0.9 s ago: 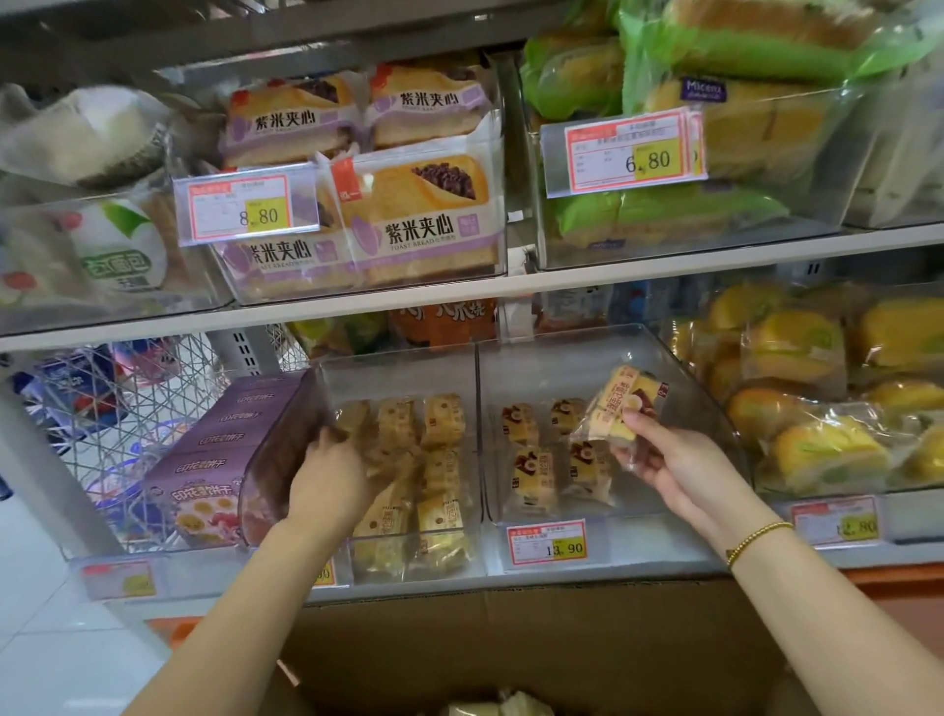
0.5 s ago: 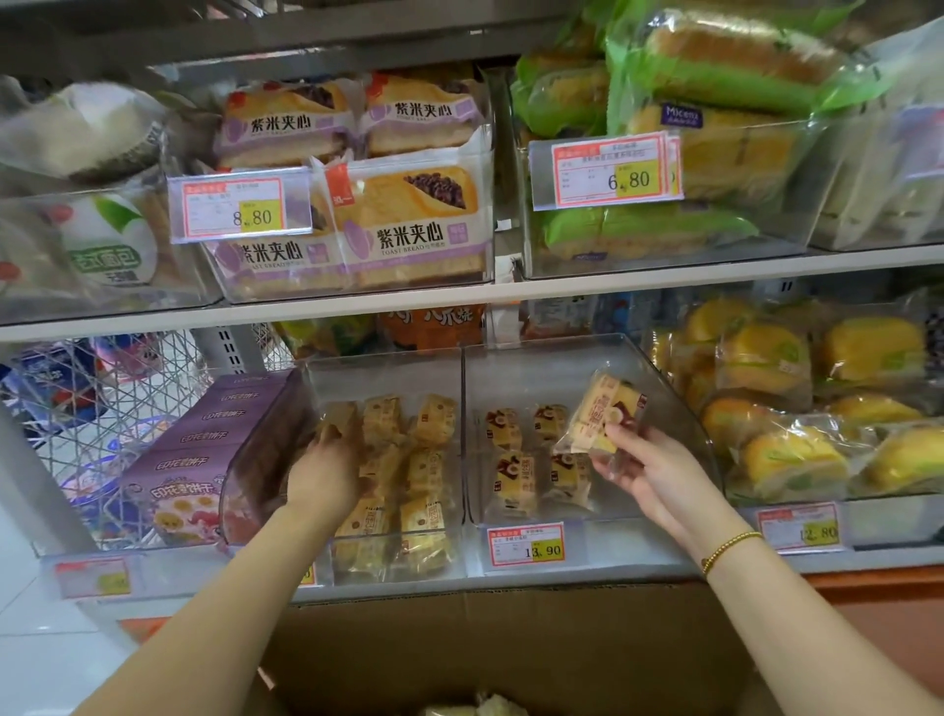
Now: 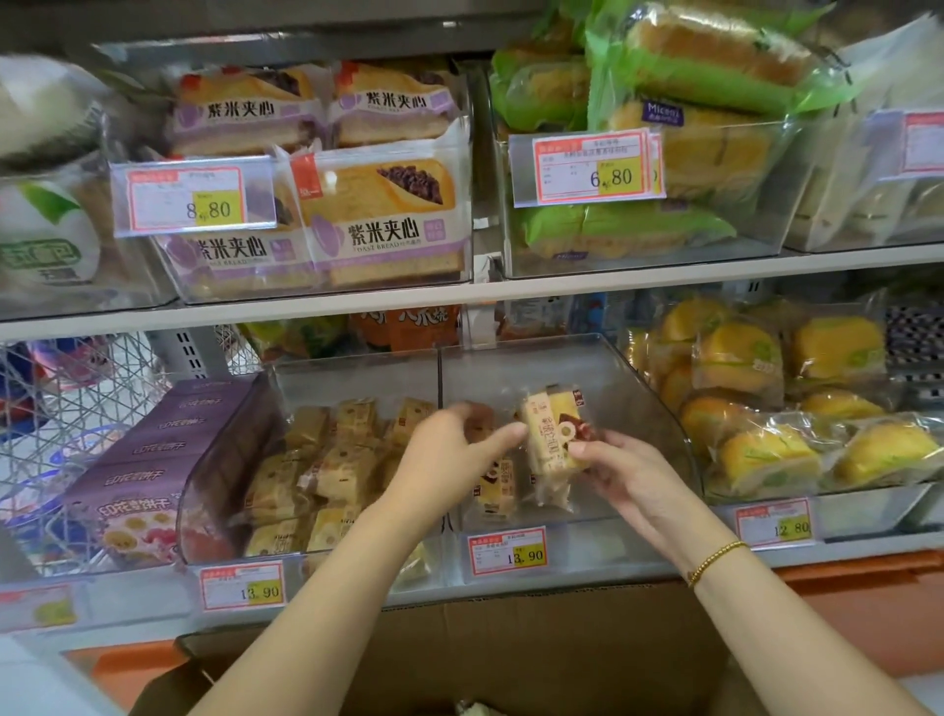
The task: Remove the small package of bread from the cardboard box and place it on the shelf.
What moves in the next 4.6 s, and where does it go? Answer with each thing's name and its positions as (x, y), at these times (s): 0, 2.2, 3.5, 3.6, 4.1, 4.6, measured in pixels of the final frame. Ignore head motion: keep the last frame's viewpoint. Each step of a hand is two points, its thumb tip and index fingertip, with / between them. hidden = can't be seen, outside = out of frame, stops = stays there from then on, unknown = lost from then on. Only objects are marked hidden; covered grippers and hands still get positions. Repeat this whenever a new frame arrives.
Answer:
small yellow bread packet: (555, 433) (577, 420) stops
left hand: (524, 423)/(490, 406) (449, 420)/(442, 409) outside outside outside outside
right hand: (565, 451)/(556, 436) (583, 435)/(580, 429) outside outside outside outside

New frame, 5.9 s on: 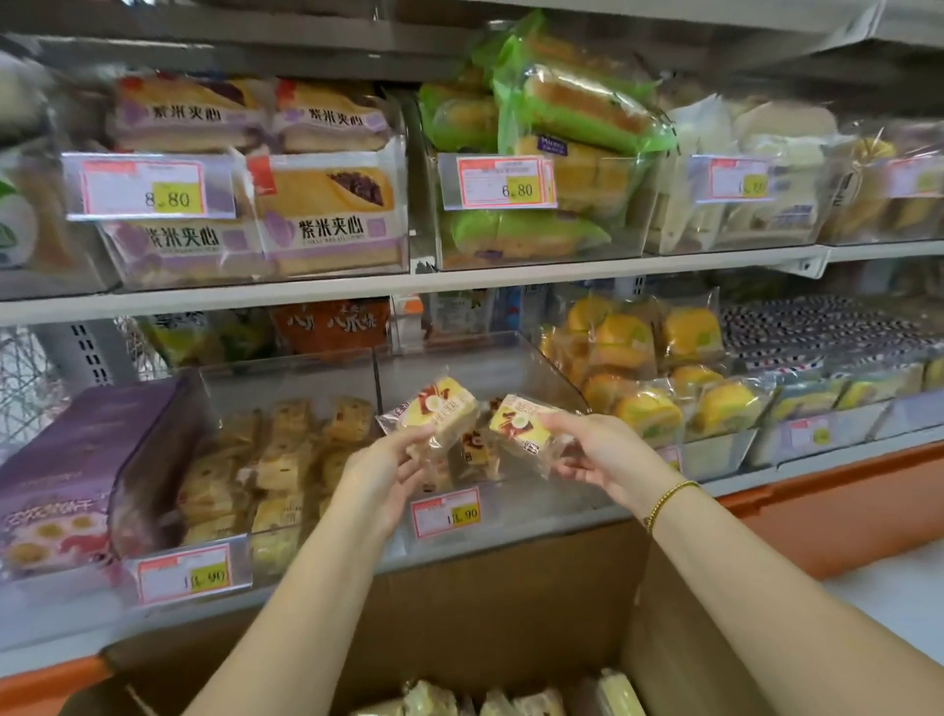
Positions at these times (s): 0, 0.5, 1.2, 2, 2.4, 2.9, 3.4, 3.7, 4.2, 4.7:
small yellow bread packet: (528, 427) (513, 423) (522, 446) stops
small yellow bread packet: (435, 415) (411, 401) (422, 409) (494, 428) (491, 458) (437, 482) (432, 483) (430, 478) (436, 501) (442, 524)
left hand: (437, 432)/(428, 430) (413, 421)/(397, 418) (420, 431)/(405, 423) (432, 438)/(435, 425) (442, 480)/(440, 445) (429, 465)/(423, 444) (428, 469)/(422, 450) (421, 447)/(413, 454) (437, 570)/(424, 621) outside
right hand: (537, 420)/(543, 432) (526, 426)/(530, 428) (502, 406)/(505, 402) (484, 400)/(494, 414) (481, 440)/(505, 452) (444, 468)/(457, 475) (455, 469)/(459, 469) (445, 476)/(447, 469) (501, 608)/(519, 598) outside

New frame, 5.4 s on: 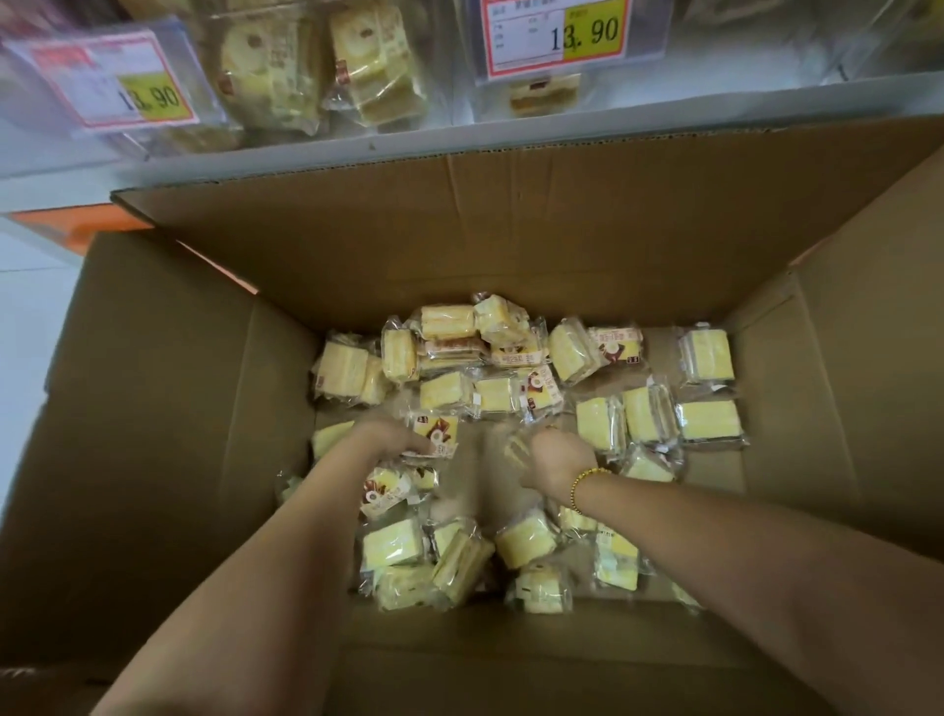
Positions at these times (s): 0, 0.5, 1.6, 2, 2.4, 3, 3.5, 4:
small yellow bread packet: (432, 435) (432, 438) (464, 281) hidden outside outside outside outside
small yellow bread packet: (521, 453) (524, 479) (677, 335) hidden outside outside outside outside
left hand: (434, 453)/(400, 437) (435, 448)/(397, 436) (431, 302)/(441, 300) outside outside outside outside outside
right hand: (524, 473)/(539, 451) (534, 457)/(545, 449) (661, 298)/(617, 315) unknown

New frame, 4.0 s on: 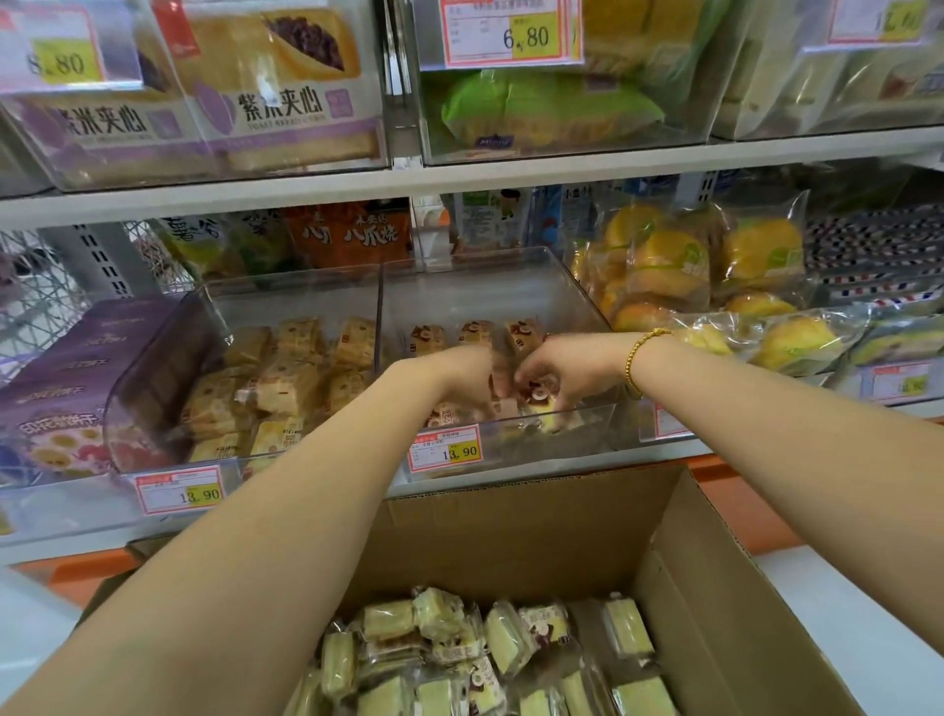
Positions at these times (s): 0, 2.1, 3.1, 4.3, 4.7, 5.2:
small yellow bread packet: (506, 412) (515, 433) (507, 433) (500, 429) stops
small yellow bread packet: (546, 403) (555, 418) stops
left hand: (490, 417)/(500, 398) (542, 410)/(523, 404) (490, 411)/(472, 410) (469, 381)/(454, 380) (451, 502)/(449, 505) outside
right hand: (551, 424)/(512, 381) (552, 394)/(568, 384) (561, 392)/(554, 376) (510, 359)/(496, 346) (476, 480)/(501, 492) outside

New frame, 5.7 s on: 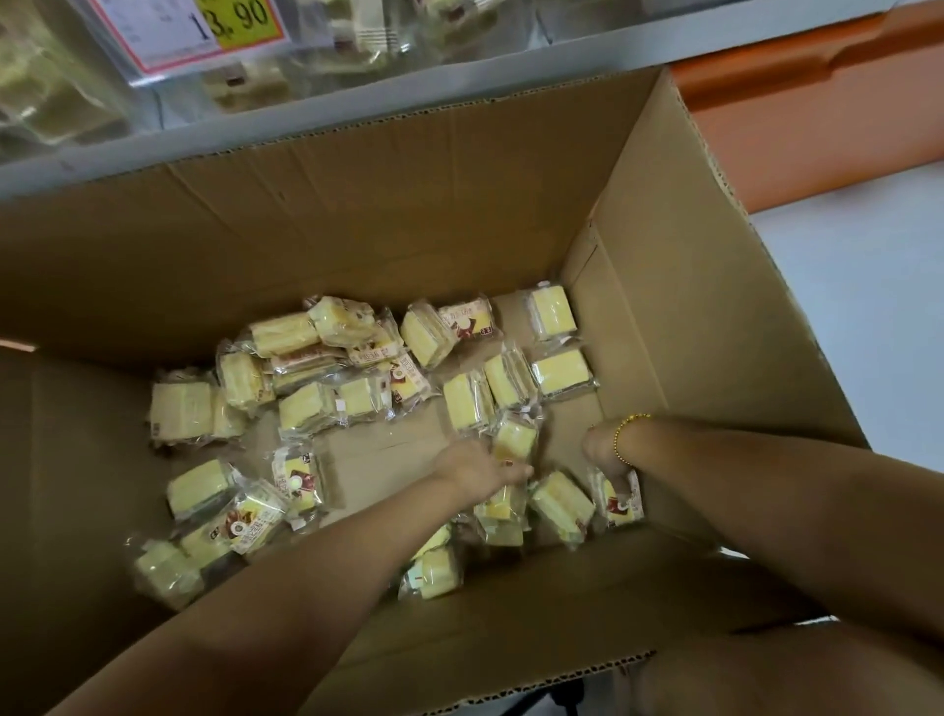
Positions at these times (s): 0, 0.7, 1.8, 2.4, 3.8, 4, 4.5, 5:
small yellow bread packet: (618, 495) (519, 305) (546, 289) (437, 83) hidden outside outside outside
small yellow bread packet: (466, 319) (466, 319) (475, 335) (288, 252) outside outside outside outside
left hand: (532, 464)/(485, 446) (429, 356)/(440, 360) (479, 358)/(454, 321) (241, 291)/(276, 251) outside outside outside outside
right hand: (624, 498)/(607, 462) (505, 304)/(526, 305) (536, 293)/(550, 285) (510, 111)/(480, 131) outside outside outside outside

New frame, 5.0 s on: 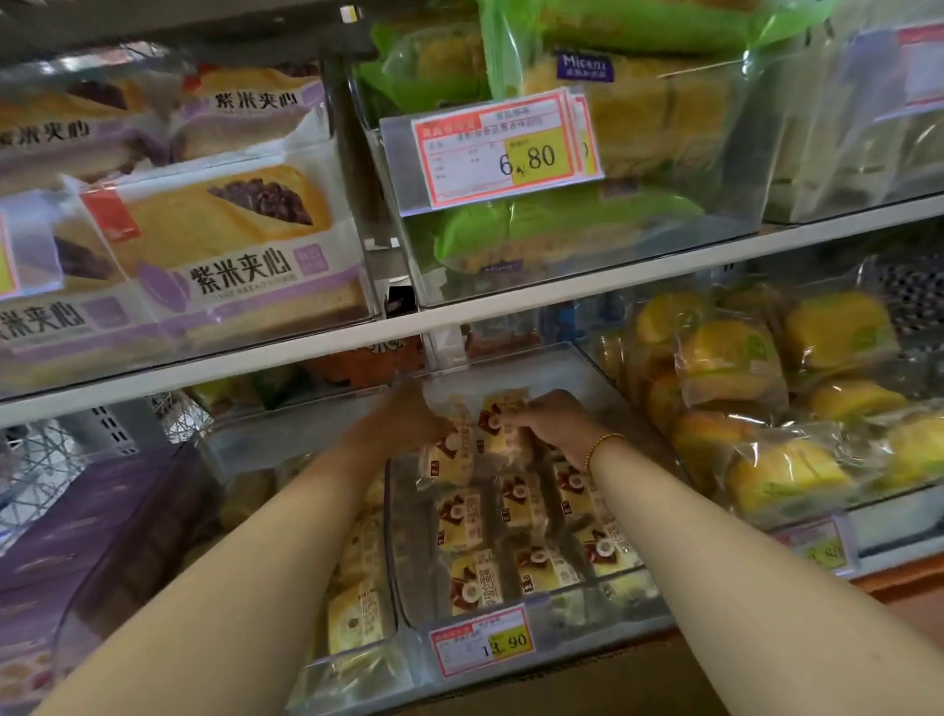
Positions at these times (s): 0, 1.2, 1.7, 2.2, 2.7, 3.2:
left hand: (449, 424)/(432, 392) outside outside outside outside outside
right hand: (497, 415)/(512, 432) outside outside outside outside outside

